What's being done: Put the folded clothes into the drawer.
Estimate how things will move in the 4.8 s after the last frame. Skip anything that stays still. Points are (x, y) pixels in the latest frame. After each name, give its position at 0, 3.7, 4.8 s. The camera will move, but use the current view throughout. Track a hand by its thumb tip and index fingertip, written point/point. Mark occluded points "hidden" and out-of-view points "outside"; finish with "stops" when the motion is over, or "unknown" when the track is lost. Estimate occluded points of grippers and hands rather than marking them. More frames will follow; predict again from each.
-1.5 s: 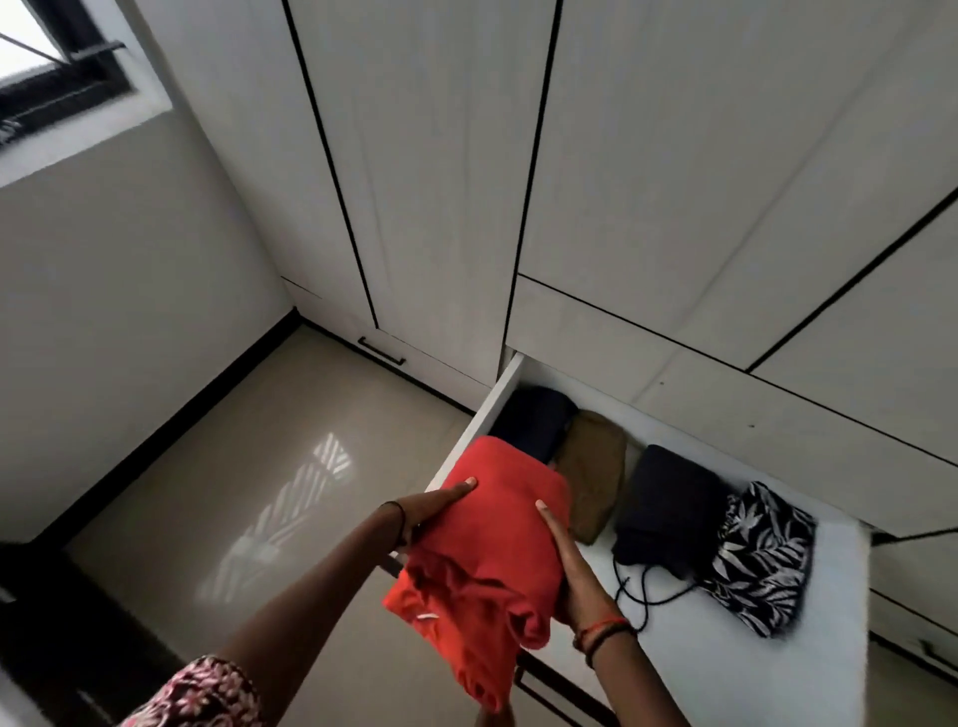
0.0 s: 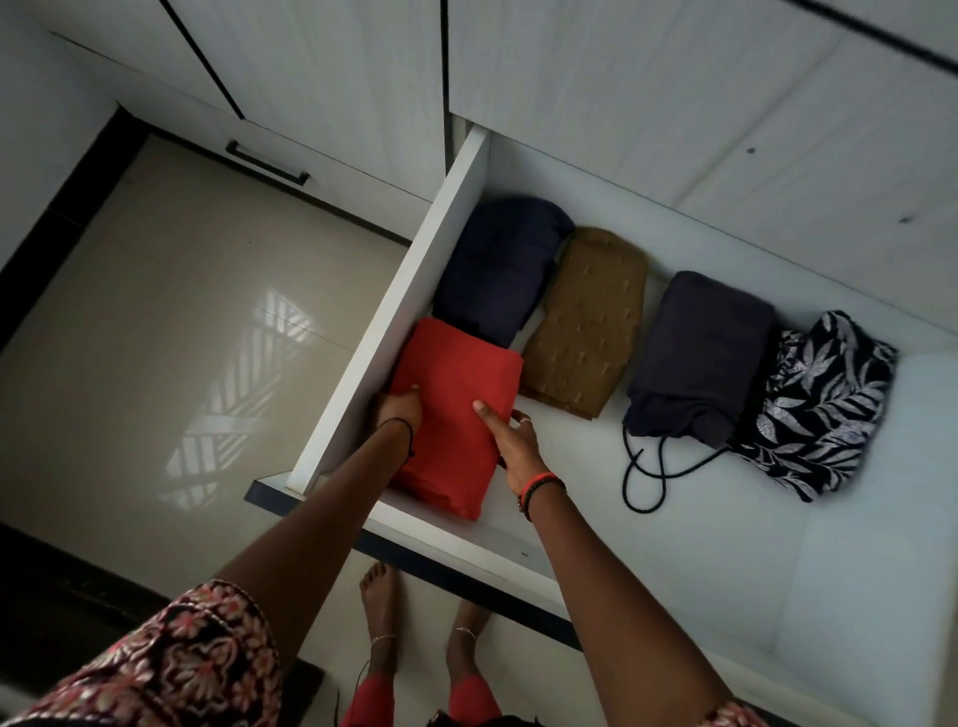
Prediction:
folded red clothes: (452, 414) (574, 194) hidden
white drawer with black handle: (599, 457) (673, 288) (697, 256)
left hand: (414, 386)/(394, 400) (528, 223)/(546, 256) (526, 162)/(543, 207)
right hand: (471, 404)/(505, 409) (803, 354)/(787, 351) (935, 260)/(857, 292)

